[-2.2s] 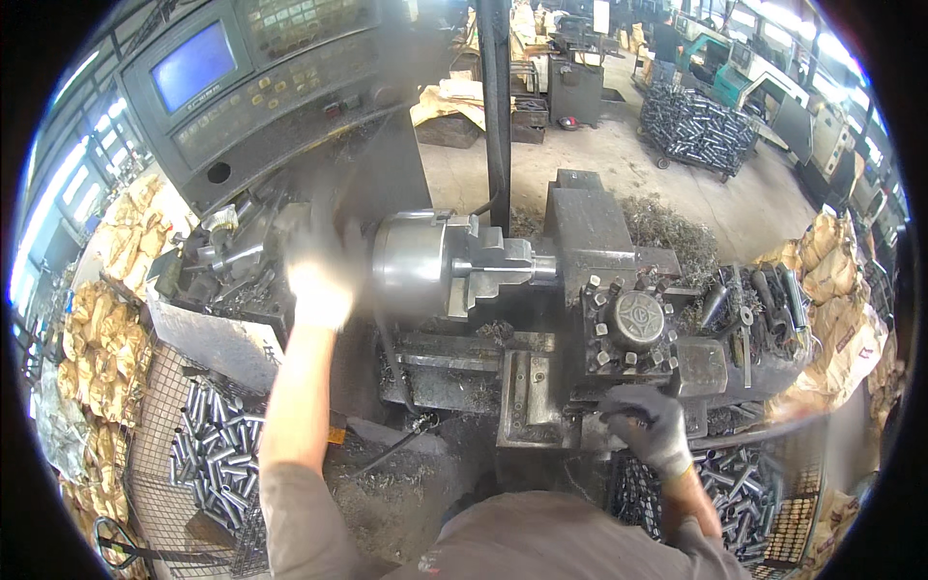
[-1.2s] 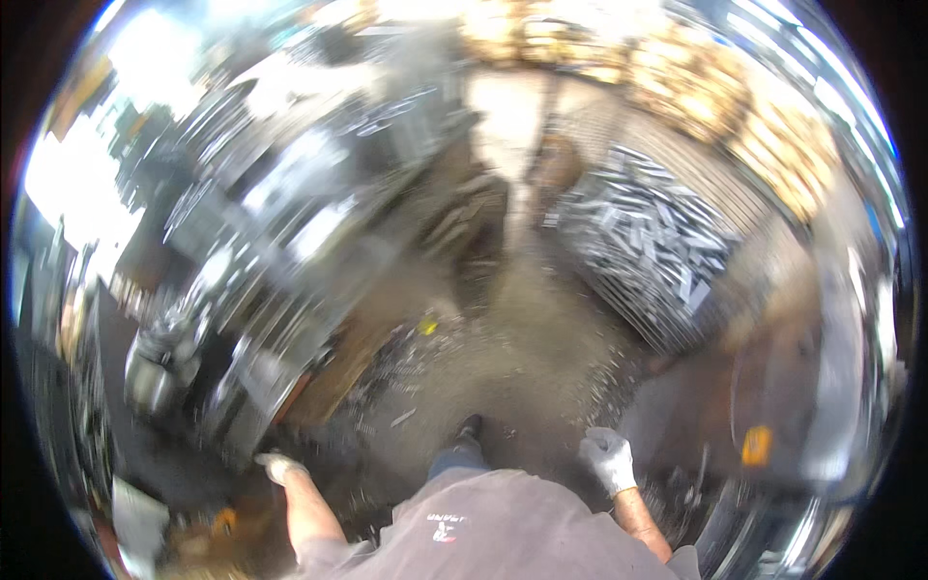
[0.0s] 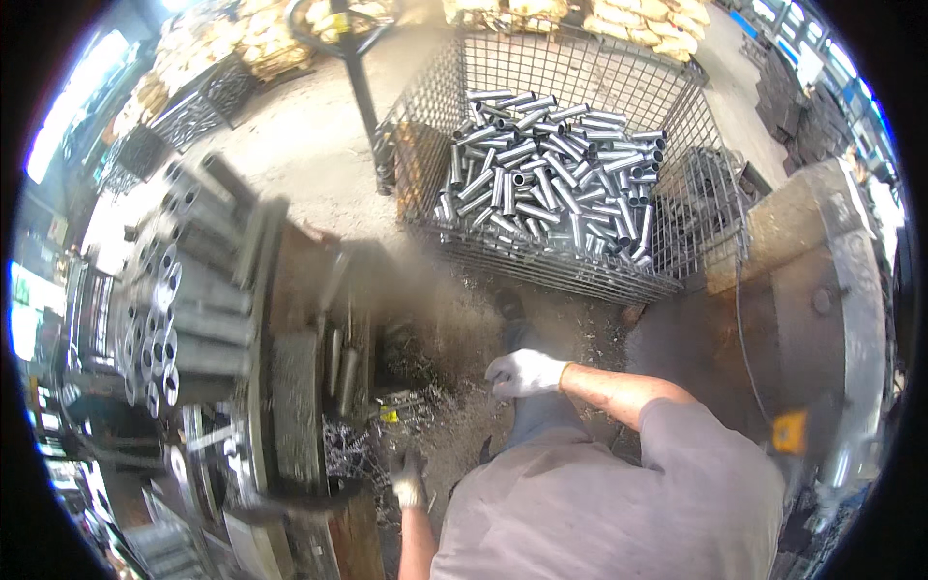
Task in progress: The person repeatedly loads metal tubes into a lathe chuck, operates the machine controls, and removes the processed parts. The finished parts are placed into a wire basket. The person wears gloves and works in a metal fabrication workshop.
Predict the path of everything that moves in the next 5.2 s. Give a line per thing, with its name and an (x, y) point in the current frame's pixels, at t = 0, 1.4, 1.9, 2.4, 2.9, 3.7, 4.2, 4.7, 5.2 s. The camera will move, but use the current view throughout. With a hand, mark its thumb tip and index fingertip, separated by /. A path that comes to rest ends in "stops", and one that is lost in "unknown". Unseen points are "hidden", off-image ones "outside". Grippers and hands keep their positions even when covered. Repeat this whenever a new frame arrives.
flared steel tube: hidden (478, 197) (427, 367) (474, 568) outside outside stops
flared steel tube: hidden (557, 153) (553, 190) (363, 413) outside stops
left hand: (412, 453)/(410, 448) (489, 211)/(483, 219) (442, 374)/(431, 383) (470, 554)/(460, 565) outside outside outside outside outside
right hand: (496, 391)/(490, 378) (557, 169)/(557, 165) (561, 211)/(559, 218) (389, 428)/(365, 402) outside outside/(294, 563) outside outside outside/(229, 576)

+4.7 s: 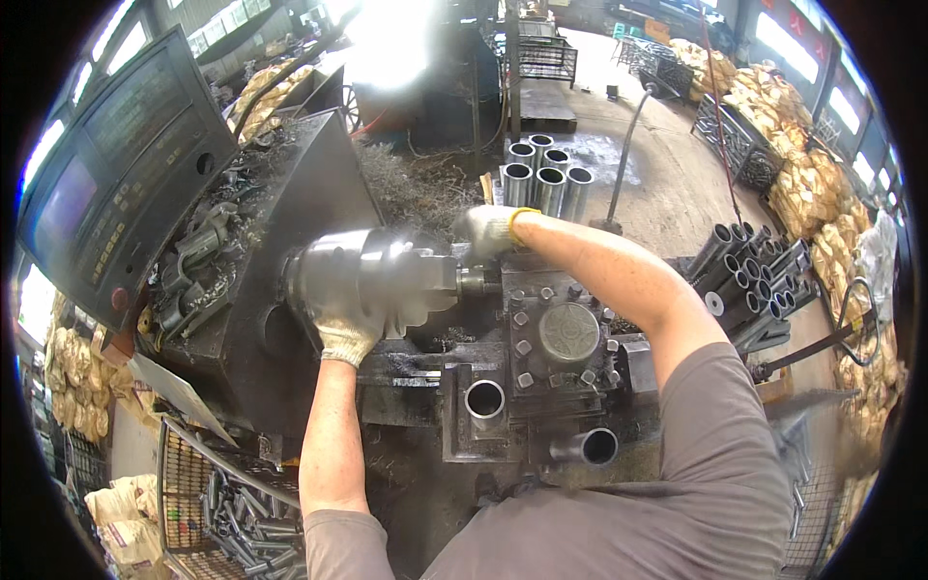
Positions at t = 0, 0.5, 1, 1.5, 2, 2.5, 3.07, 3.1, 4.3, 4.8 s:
flared steel tube: (486, 407) (486, 407) (486, 407) (486, 407) (486, 407) (431, 414) (399, 452) (402, 450) (464, 280) (472, 275)
flared steel tube: (471, 280) (467, 278) (399, 430) (448, 455) (648, 472) (651, 375) stops
split steel sleeve half: hidden hidden hidden (439, 451) (438, 419) (405, 431) (387, 453) (389, 452) hidden hidden
left hand: (367, 300)/(351, 252) (364, 300)/(352, 254) (405, 428)/(413, 366) (440, 426)/(441, 415) (461, 439)/(430, 397) (400, 396)/(399, 376) (350, 414)/(397, 402) (352, 414)/(398, 399) (304, 473)/(314, 473) (276, 461)/(287, 462)
right hand: (470, 270)/(465, 255) (494, 302)/(497, 285) (459, 472)/(467, 430) (467, 488)/(481, 472) (609, 465)/(619, 436) (658, 404)/(677, 382) (452, 443)/(467, 431) (448, 441)/(465, 429) (474, 312)/(471, 279) (486, 294)/(488, 268)

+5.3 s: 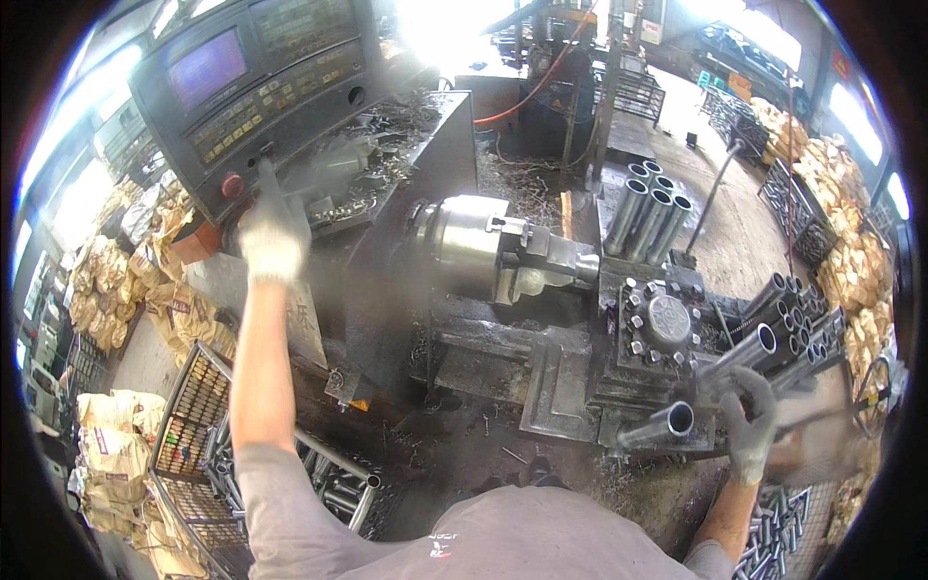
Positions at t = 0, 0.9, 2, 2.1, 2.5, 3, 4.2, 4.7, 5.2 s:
flared steel tube: (737, 357) (728, 315) hidden hidden hidden hidden hidden hidden hidden
left hand: (285, 204)/(258, 167) (479, 541)/(468, 534) outside outside outside unknown
right hand: (727, 394)/(734, 367) (711, 328)/(722, 320) unknown

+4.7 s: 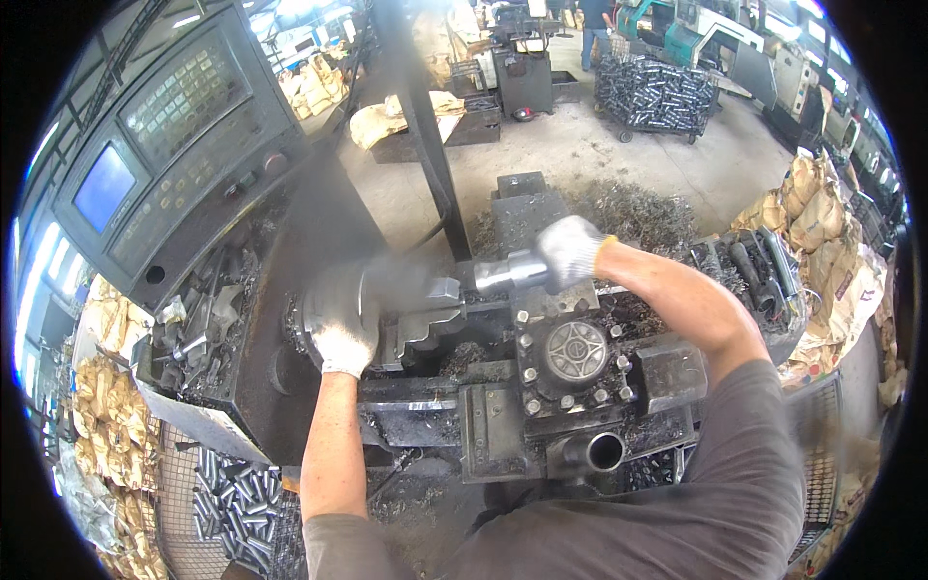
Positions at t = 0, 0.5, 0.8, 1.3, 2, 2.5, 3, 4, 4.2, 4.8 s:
flared steel tube: (589, 454) (589, 454) (589, 454) (589, 454) (560, 468) (418, 469) (433, 388) (487, 300) (468, 290) (470, 301)
flared steel tube: (510, 273) (530, 387) (470, 455) (596, 522) hidden hidden hidden hidden hidden hidden
split steel sleeve half: hidden (526, 439) (485, 457) (503, 452) (503, 452) (498, 427) (473, 416) hidden hidden hidden
split steel sleeve half: hidden hidden (473, 467) (445, 473) (480, 504) (408, 470) hidden hidden hidden hidden
left hand: (370, 310)/(352, 269) (436, 395)/(425, 333) (473, 432)/(484, 427) (427, 444)/(449, 438) (468, 468)/(497, 471) (385, 425)/(421, 428) (472, 408)/(486, 405) (304, 504)/(320, 498) (298, 496)/(314, 500) (279, 485)/(261, 478)
right hand: (552, 290)/(551, 262) (504, 464)/(501, 408) (486, 480)/(490, 465) (607, 553)/(616, 544) (541, 479)/(556, 443) (489, 447)/(503, 427) (457, 451)/(449, 386) (510, 322)/(512, 298) (489, 320)/(493, 299) (498, 410)/(478, 385)

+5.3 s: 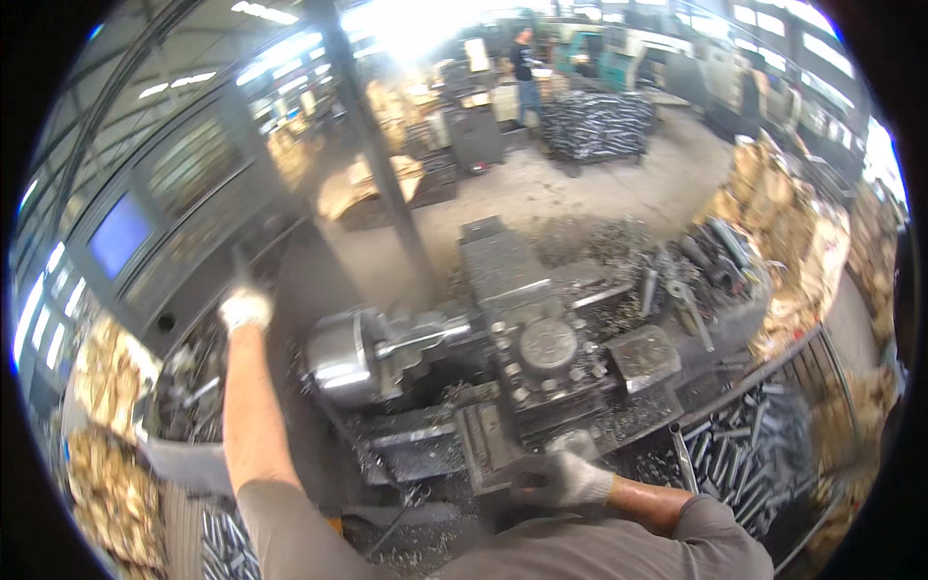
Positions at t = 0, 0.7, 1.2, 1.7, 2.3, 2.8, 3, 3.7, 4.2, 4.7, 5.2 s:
left hand: (259, 282)/(228, 249) outside unknown
right hand: (516, 499)/(504, 477) outside outside unknown

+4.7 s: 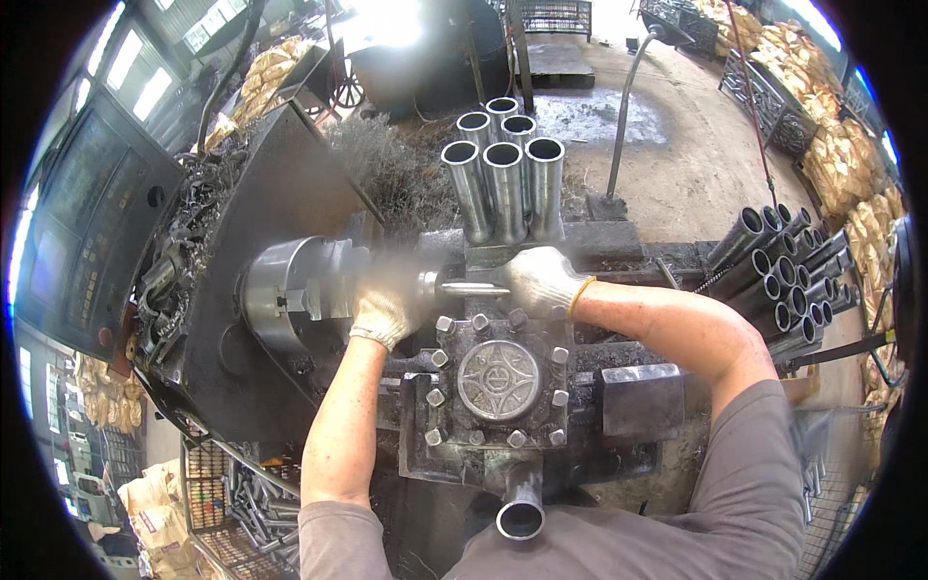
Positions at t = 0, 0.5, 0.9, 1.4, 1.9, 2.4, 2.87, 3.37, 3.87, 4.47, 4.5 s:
flared steel tube: (412, 289) (412, 289) (412, 289) (412, 289) (412, 289) (412, 289) (412, 289) (412, 289) (412, 289) (431, 280) (438, 277)
steel plug gauge: (464, 287) (461, 282) (459, 290) (551, 264) (642, 299) (724, 336) (724, 336) hidden hidden hidden hidden
clump of metal shavings: (633, 315) (633, 315) (633, 315) (633, 315) (633, 315) (597, 311) (637, 233) (594, 52) hidden hidden hidden
steel lathe chuck: (294, 293) (294, 293) (294, 293) (294, 293) (294, 293) (315, 288) (312, 289) (323, 275) (329, 290) (310, 299) (311, 297)
left hand: (418, 299)/(417, 269) (412, 296)/(411, 266) (421, 294)/(413, 270) (409, 292)/(415, 267) (410, 303)/(418, 250) (291, 294)/(283, 250) (288, 293)/(282, 248) (296, 289)/(293, 244) (299, 293)/(302, 243) (307, 309)/(271, 261) (309, 308)/(273, 259)
right hand: (508, 305)/(502, 289) (504, 296)/(504, 288) (506, 296)/(498, 284) (584, 283)/(590, 271) (702, 330)/(708, 322) (631, 330)/(625, 315) (657, 203)/(657, 194) (627, 61)/(629, 58) (491, 242)/(491, 219) (449, 304)/(455, 280) (466, 294)/(468, 270)

